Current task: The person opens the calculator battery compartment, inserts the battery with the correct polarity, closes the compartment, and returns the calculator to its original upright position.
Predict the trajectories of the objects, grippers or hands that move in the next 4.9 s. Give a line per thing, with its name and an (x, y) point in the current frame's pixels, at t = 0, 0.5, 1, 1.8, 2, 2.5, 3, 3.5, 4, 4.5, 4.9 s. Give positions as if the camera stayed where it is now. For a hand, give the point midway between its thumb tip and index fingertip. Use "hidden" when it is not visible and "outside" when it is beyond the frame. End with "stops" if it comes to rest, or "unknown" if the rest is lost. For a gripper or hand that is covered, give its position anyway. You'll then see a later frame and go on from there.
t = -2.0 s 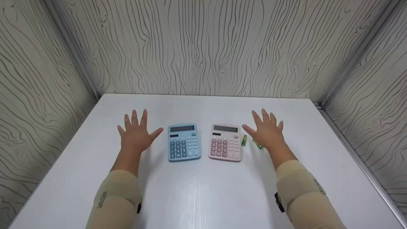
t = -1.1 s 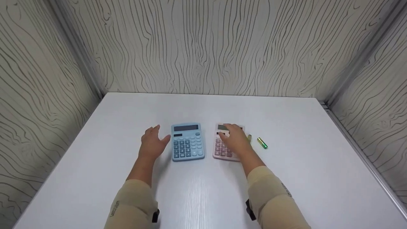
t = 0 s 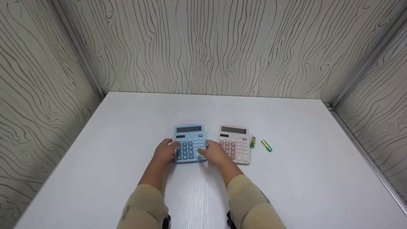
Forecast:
light blue calculator: (190, 143) (189, 148) (190, 148) (200, 139) (204, 136) (212, 136) (215, 137) (218, 137) (219, 135) (216, 133) (215, 134)
right hand: (206, 150) (209, 150) (211, 153) (220, 143) (222, 141) (226, 140) (224, 145) (226, 144) (225, 139) (223, 139) (220, 140)

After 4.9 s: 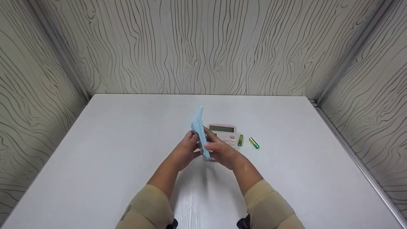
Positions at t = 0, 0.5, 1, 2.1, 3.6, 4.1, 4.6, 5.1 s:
light blue calculator: (201, 134) (205, 137) (208, 140) (205, 150) (214, 185) stops
light blue battery cover: hidden (199, 127) (205, 127) (205, 137) (214, 172) stops
left hand: (206, 135) (205, 140) (202, 140) (196, 147) (203, 185) (202, 185) (202, 184) (201, 176)
right hand: (207, 139) (211, 140) (220, 131) (222, 146) (231, 181) (231, 182) (230, 182) (230, 178)

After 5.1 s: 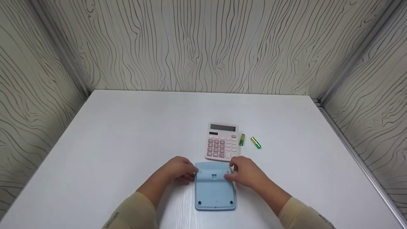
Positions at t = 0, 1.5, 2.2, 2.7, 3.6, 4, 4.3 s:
light blue battery cover: (214, 172) (212, 172) (213, 168) (213, 166) (245, 153) (248, 155) (248, 158)
right hand: (231, 178) (217, 179) (217, 178) (220, 174) (250, 160) (255, 163) (255, 165)

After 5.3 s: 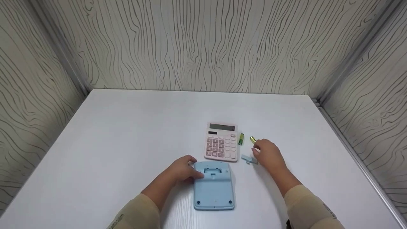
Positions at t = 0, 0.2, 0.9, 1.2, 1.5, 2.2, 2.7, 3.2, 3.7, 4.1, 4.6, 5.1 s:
green and gold battery: (254, 141) (255, 142) (254, 140) (253, 142) (255, 142) (256, 145) (254, 140) (245, 139) (234, 141) (228, 145) (223, 151) (218, 155)
right hand: (257, 155) (261, 151) (258, 145) (257, 146) (259, 148) (258, 151) (257, 145) (248, 144) (237, 147) (230, 151) (224, 156) (219, 161)

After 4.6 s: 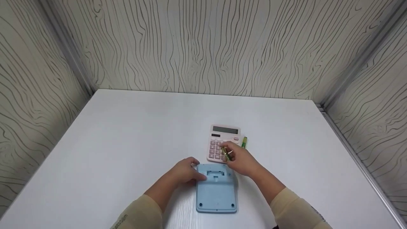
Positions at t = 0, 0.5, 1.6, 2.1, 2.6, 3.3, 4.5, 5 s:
green and gold battery: (226, 153) (222, 158) (213, 167) (211, 172) (209, 172) (211, 174) (212, 174) (215, 173)
right hand: (227, 159) (221, 163) (215, 174) (214, 179) (213, 179) (214, 179) (215, 181) (234, 166)

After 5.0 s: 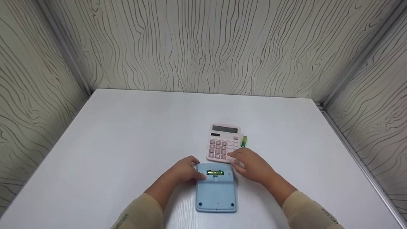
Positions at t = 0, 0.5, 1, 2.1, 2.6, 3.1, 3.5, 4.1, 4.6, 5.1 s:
light blue battery cover: (252, 162) (252, 162) (251, 161) (245, 157) (231, 157) (217, 167) (214, 167) (213, 172) stops
right hand: (234, 165) (249, 166) (253, 168) (252, 163) (237, 163) (223, 172) (220, 175) (218, 181) stops

